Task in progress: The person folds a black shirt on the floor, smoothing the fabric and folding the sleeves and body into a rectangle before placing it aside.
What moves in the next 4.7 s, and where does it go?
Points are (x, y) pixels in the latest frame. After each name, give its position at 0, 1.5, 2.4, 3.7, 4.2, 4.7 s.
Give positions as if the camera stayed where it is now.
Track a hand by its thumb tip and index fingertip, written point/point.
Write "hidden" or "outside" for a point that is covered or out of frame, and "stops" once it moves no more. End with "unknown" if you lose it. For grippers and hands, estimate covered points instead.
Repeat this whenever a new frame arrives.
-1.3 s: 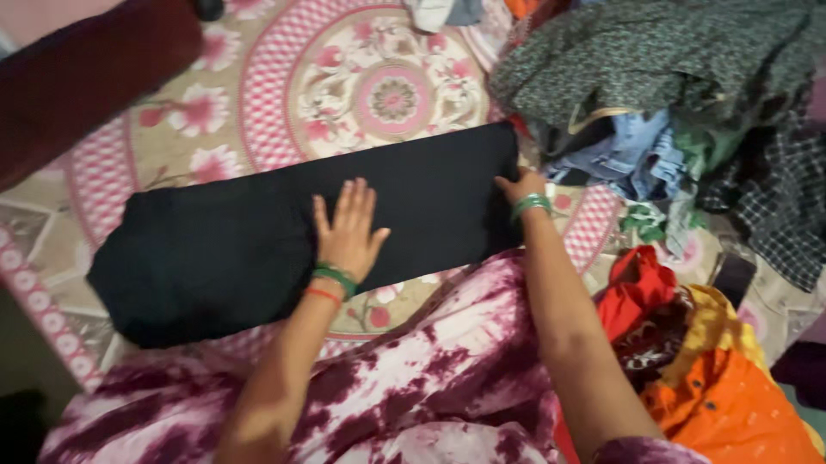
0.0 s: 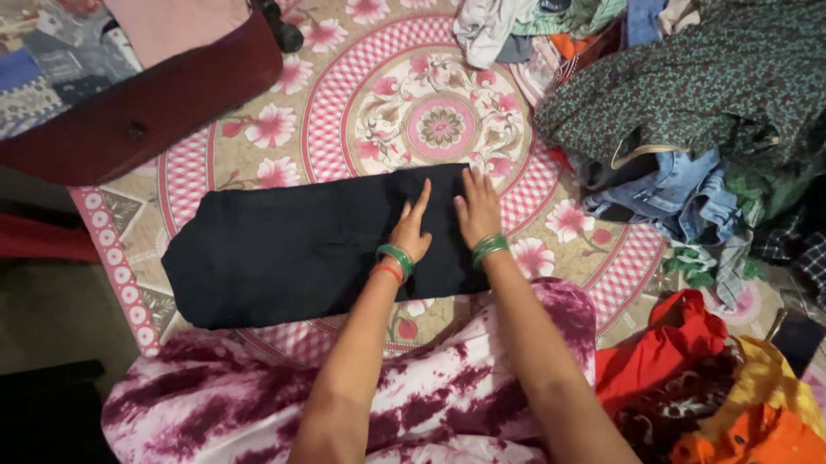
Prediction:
black collared shirt: (329, 249) (323, 243) (328, 244) (328, 243) (332, 238) (360, 234)
left hand: (426, 237)/(421, 179) (409, 268)/(406, 264) (446, 280)/(441, 244) (432, 274)/(402, 226) (423, 253)/(402, 222) (428, 234)/(426, 213)
right hand: (458, 199)/(467, 172) (476, 275)/(481, 211) (449, 220)/(446, 210) (463, 210)/(468, 197) (457, 208)/(457, 202) (450, 198)/(450, 174)

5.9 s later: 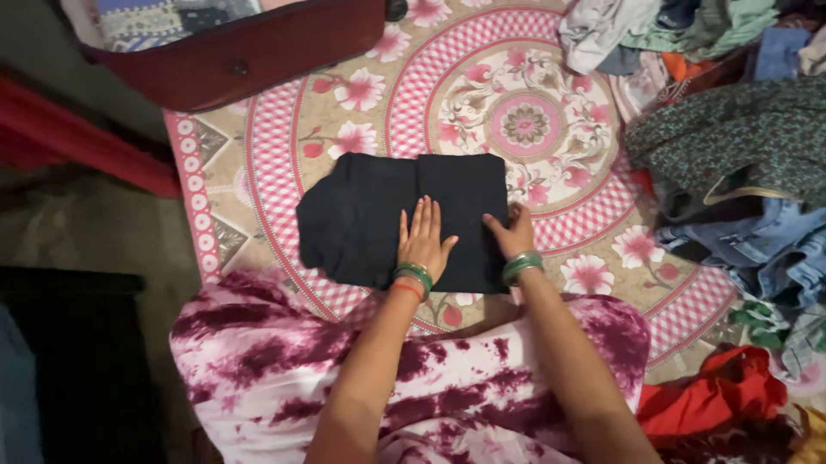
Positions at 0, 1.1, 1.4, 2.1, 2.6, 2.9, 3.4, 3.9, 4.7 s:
black collared shirt: (405, 223) (422, 221) (424, 217) (462, 136) (462, 202) (467, 200) (459, 223) (461, 217) (452, 216)
left hand: (455, 236)/(432, 200) (399, 242)/(398, 196) (397, 244)/(391, 211) (384, 228)/(367, 205) (398, 233)/(380, 214) (402, 218)/(391, 208) (399, 240)/(392, 213) (432, 233)/(414, 200) (430, 229)/(406, 192)
right hand: (488, 217)/(513, 198) (434, 228)/(449, 194) (454, 218)/(469, 197) (466, 178)/(478, 147) (474, 260)/(462, 229) (527, 231)/(544, 217) (518, 235)/(530, 212) (493, 223)/(520, 194) (427, 178)/(446, 172)

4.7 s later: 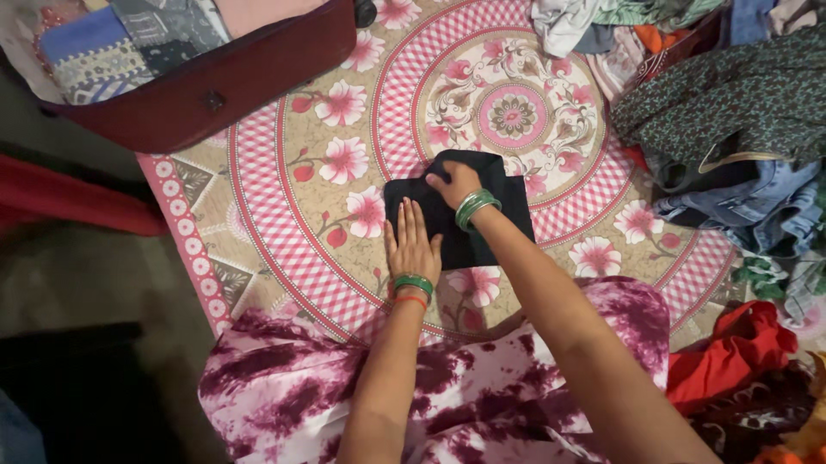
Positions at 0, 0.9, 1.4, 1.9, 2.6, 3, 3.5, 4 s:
black collared shirt: (458, 217) (453, 223) (460, 217) (467, 224) (461, 228) (463, 227) (461, 231) (468, 241)
left hand: (440, 234)/(410, 201) (441, 243)/(440, 215) (446, 192)/(420, 179) (419, 173)/(421, 175) (430, 180)/(414, 200) (414, 181)/(411, 191) (397, 186)/(405, 194) (479, 201)/(506, 180)
right hand: (426, 182)/(443, 173) (440, 196)/(450, 190) (463, 196)/(456, 191) (473, 168)/(475, 149) (496, 176)/(498, 171) (507, 187)/(507, 187) (521, 197)/(517, 194) (512, 204)/(507, 197)

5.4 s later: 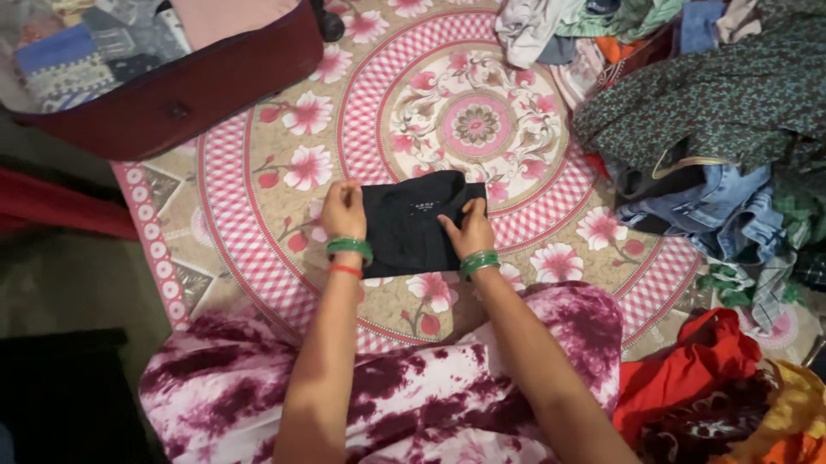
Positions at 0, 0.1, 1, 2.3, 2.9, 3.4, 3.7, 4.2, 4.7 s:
left hand: (364, 188)/(358, 183) (367, 205)/(356, 199) (382, 182)/(380, 168) (385, 217)/(381, 202) (385, 211)/(373, 190) (411, 228)/(392, 197) (416, 231)/(409, 201) (412, 221)/(404, 213) (415, 217)/(405, 212)
right hand: (441, 218)/(469, 205) (440, 218)/(460, 212) (410, 230)/(424, 238) (419, 229)/(404, 216) (416, 230)/(416, 221) (440, 223)/(455, 191) (431, 222)/(442, 190) (428, 219)/(429, 209) (425, 220)/(432, 178)

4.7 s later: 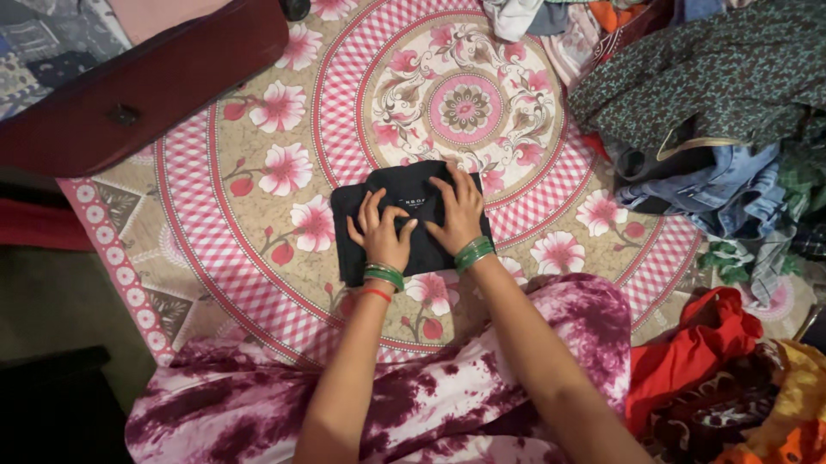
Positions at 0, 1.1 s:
left hand: (416, 222)/(404, 217) (360, 221)/(295, 184)
right hand: (426, 224)/(433, 180) (434, 238)/(436, 237)

